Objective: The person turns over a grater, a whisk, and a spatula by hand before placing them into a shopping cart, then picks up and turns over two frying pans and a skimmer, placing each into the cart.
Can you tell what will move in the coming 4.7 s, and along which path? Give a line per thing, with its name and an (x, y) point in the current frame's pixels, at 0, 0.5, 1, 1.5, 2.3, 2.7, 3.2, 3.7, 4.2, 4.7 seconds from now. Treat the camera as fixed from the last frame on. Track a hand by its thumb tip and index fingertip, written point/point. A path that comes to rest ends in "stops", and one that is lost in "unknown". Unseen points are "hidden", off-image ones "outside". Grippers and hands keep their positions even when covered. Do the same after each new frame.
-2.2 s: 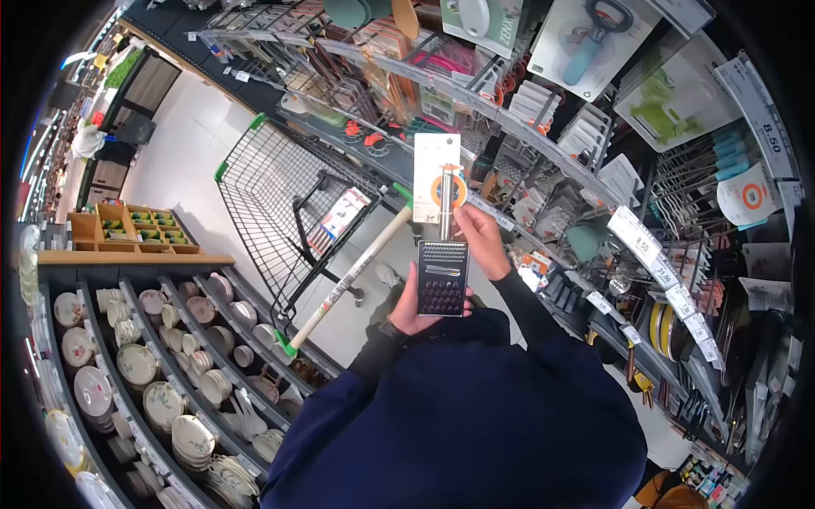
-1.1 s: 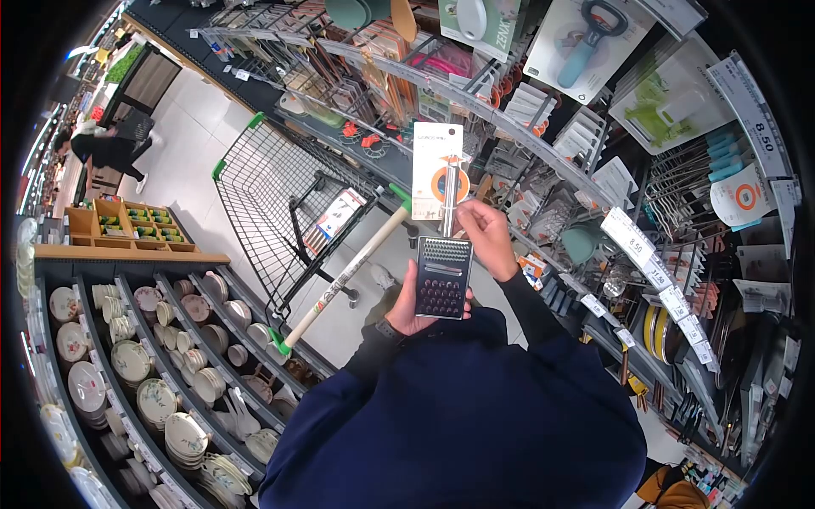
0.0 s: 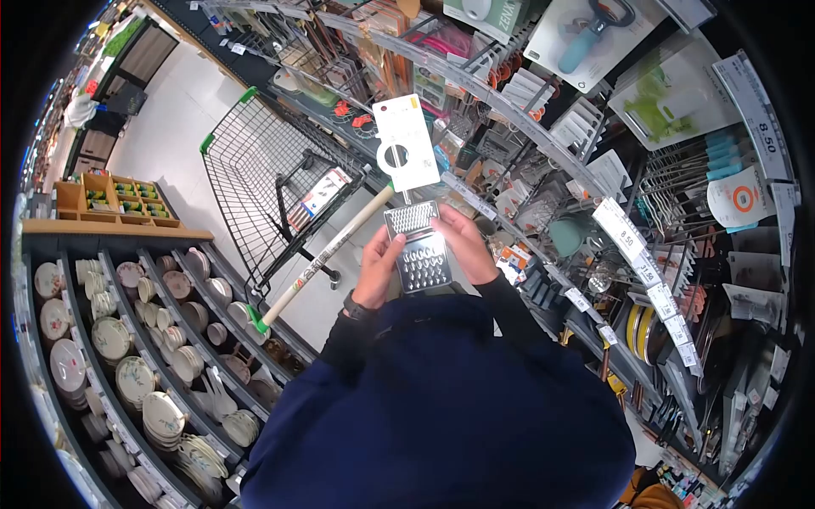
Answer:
steel flat grater with white card: (411, 214) (417, 213) (411, 223) (409, 226) (412, 222) (409, 221) (422, 209) (428, 205) (394, 217) (374, 216)
left hand: (403, 237)/(410, 222) (404, 233)/(414, 221) (398, 225)/(410, 228) (397, 227)/(406, 230) (405, 235)/(411, 226) (404, 234)/(409, 225) (410, 243)/(414, 235) (418, 261)/(418, 240) (414, 280)/(392, 227) (342, 255)/(382, 239)
right hand: (435, 219)/(422, 208) (430, 221)/(427, 222) (418, 225)/(423, 233) (416, 232)/(422, 235) (422, 235)/(424, 229) (420, 234)/(421, 230) (431, 225)/(430, 220) (438, 218)/(438, 215) (406, 246)/(410, 233) (377, 278)/(374, 232)

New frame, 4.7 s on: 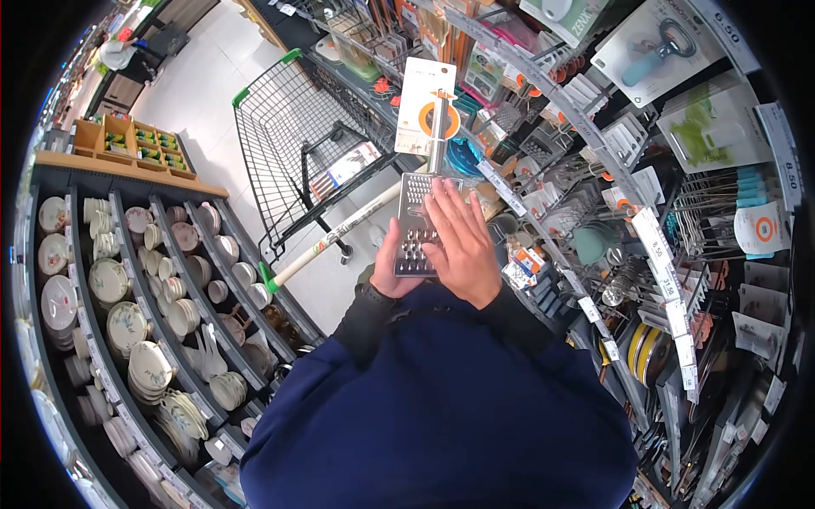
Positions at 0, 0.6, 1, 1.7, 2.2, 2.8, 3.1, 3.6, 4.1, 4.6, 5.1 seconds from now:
steel flat grater with white card: (428, 182) (417, 158) (396, 148) (392, 151) (411, 141) (412, 123) (392, 124) (298, 170) (272, 140) (338, 169) (348, 170)
wire shopping cart with green trim: (317, 160) (317, 160) (317, 160) (317, 160) (317, 160) (317, 160) (317, 160) (317, 160) (317, 160) (313, 146) (315, 133)
left hand: (385, 217)/(429, 208) (377, 185)/(434, 170) (360, 177)/(418, 157) (424, 189)/(379, 153) (414, 191)/(379, 148) (422, 199)/(383, 141) (387, 198)/(352, 154) (284, 168)/(300, 160) (274, 150)/(272, 146) (329, 176)/(329, 173) (340, 180)/(341, 170)
right hand: (424, 244)/(430, 196) (405, 260)/(416, 210) (398, 267)/(404, 216) (410, 236)/(411, 206) (439, 206)/(430, 188) (439, 188)/(432, 171) (414, 182)/(410, 165) (349, 181)/(322, 167) (364, 164)/(361, 157) (388, 155)/(385, 152) (389, 157)/(386, 153)

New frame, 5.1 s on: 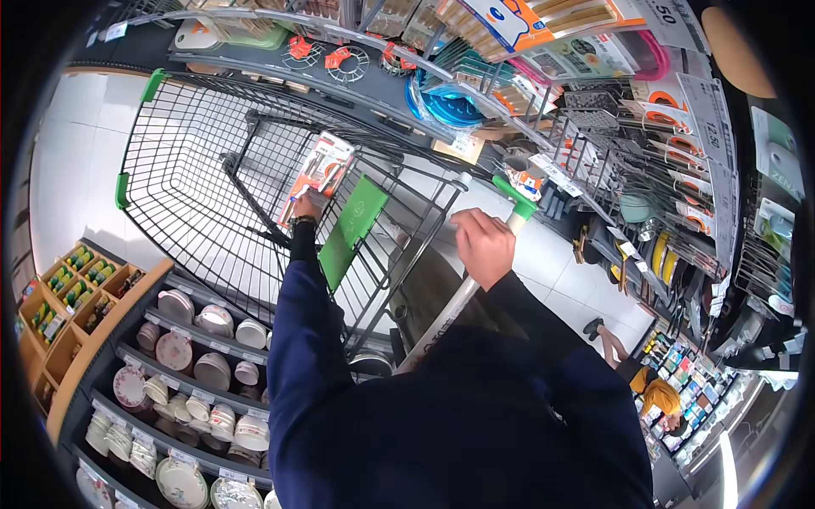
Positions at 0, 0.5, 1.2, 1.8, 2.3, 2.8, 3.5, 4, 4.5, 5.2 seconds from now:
steel flat grater with white card: (315, 182) (340, 201) stops
steel whisk with white card: hidden hidden hidden hidden (667, 232) (642, 245) (638, 291) (654, 313) (647, 310) (657, 306)
wire shopping cart with green trim: (278, 197) (301, 213) (368, 282) (411, 280) (410, 306) (472, 325) (504, 347) stops
left hand: (313, 202)/(306, 187) (325, 214)/(324, 204) (481, 302)/(479, 280) (503, 280)/(494, 262) (493, 303)/(480, 298) (538, 315)/(523, 312) (618, 343)/(606, 316) (645, 363)/(635, 320) (634, 347)/(628, 320) (642, 348)/(636, 316)
right hand: (463, 225)/(458, 224) (468, 238)/(466, 233) (587, 244)/(586, 241) (655, 207)/(654, 202) (664, 239)/(666, 231) (637, 252)/(638, 243) (647, 305)/(639, 292) (664, 309)/(649, 294) (647, 342)/(632, 332) (644, 344)/(645, 325)

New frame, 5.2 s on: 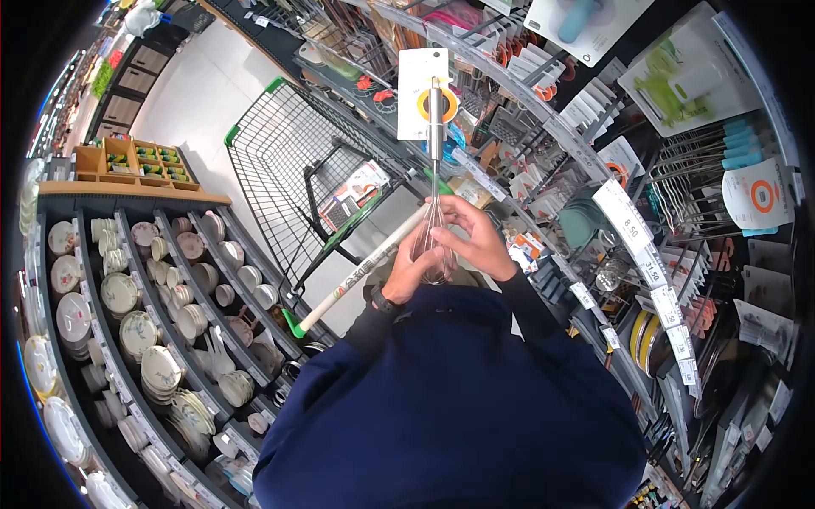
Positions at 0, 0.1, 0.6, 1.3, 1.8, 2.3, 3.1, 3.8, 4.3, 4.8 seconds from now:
steel whisk with white card: (436, 173) (434, 174) (426, 176) (439, 187) (432, 191) (431, 192) (416, 212) (376, 200) (375, 182) (387, 179)
left hand: (441, 247)/(448, 219) (435, 243)/(448, 224) (420, 232)/(440, 218) (426, 248)/(446, 227) (428, 247)/(438, 238) (426, 244)/(433, 236) (425, 241)/(435, 246) (391, 211)/(399, 205) (389, 199)/(394, 198) (405, 203)/(402, 207)
right hand: (436, 233)/(429, 199) (435, 231)/(430, 200) (430, 229)/(426, 199) (439, 232)/(434, 199) (433, 229)/(425, 199) (432, 230)/(425, 195) (431, 255)/(423, 215) (437, 239)/(439, 216) (420, 254)/(425, 211) (409, 263)/(419, 241)

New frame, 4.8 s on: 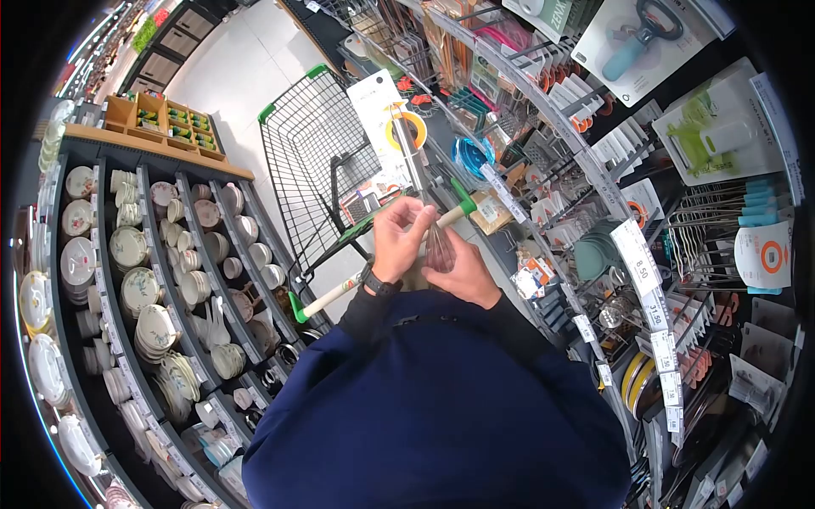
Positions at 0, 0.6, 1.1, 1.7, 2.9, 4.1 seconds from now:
steel whisk with white card: (416, 183) (424, 181) (425, 175) (344, 146) (248, 145) (382, 165)
wire shopping cart with green trim: (336, 179) (336, 179) (336, 179) (336, 179) (321, 171) (356, 145)
left hand: (430, 210)/(426, 213) (434, 213)/(433, 213) (433, 217)/(432, 210) (404, 212)/(409, 196) (297, 174)/(296, 176) (380, 193)/(380, 184)
right hand: (424, 268)/(437, 248) (428, 272)/(432, 246) (434, 276)/(422, 245) (403, 261)/(398, 229) (410, 190)/(417, 180) (444, 180)/(447, 185)

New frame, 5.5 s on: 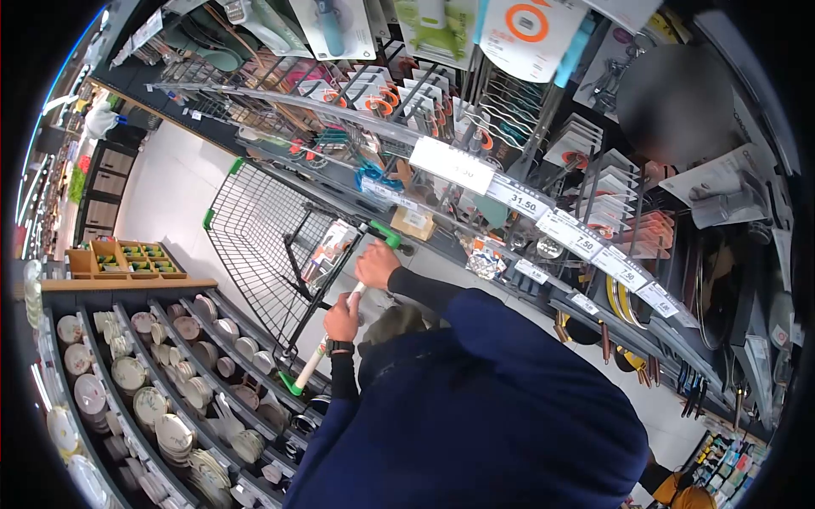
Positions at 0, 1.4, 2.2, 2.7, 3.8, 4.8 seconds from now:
green silicone spatula: hidden (499, 233) (463, 293) (418, 290) (359, 268) (356, 274)
wire shopping cart with green trim: (290, 252) (316, 274) stops
left hand: (356, 295)/(349, 296) (433, 318)/(427, 299) (427, 334)/(420, 314) (425, 353)/(424, 336) (372, 316)/(381, 309) (375, 326)/(391, 331)
right hand: (358, 267)/(369, 266) (501, 232)/(492, 229) (458, 287)/(448, 297) (412, 294)/(398, 299) (406, 315)/(412, 332) (403, 330)/(412, 340)

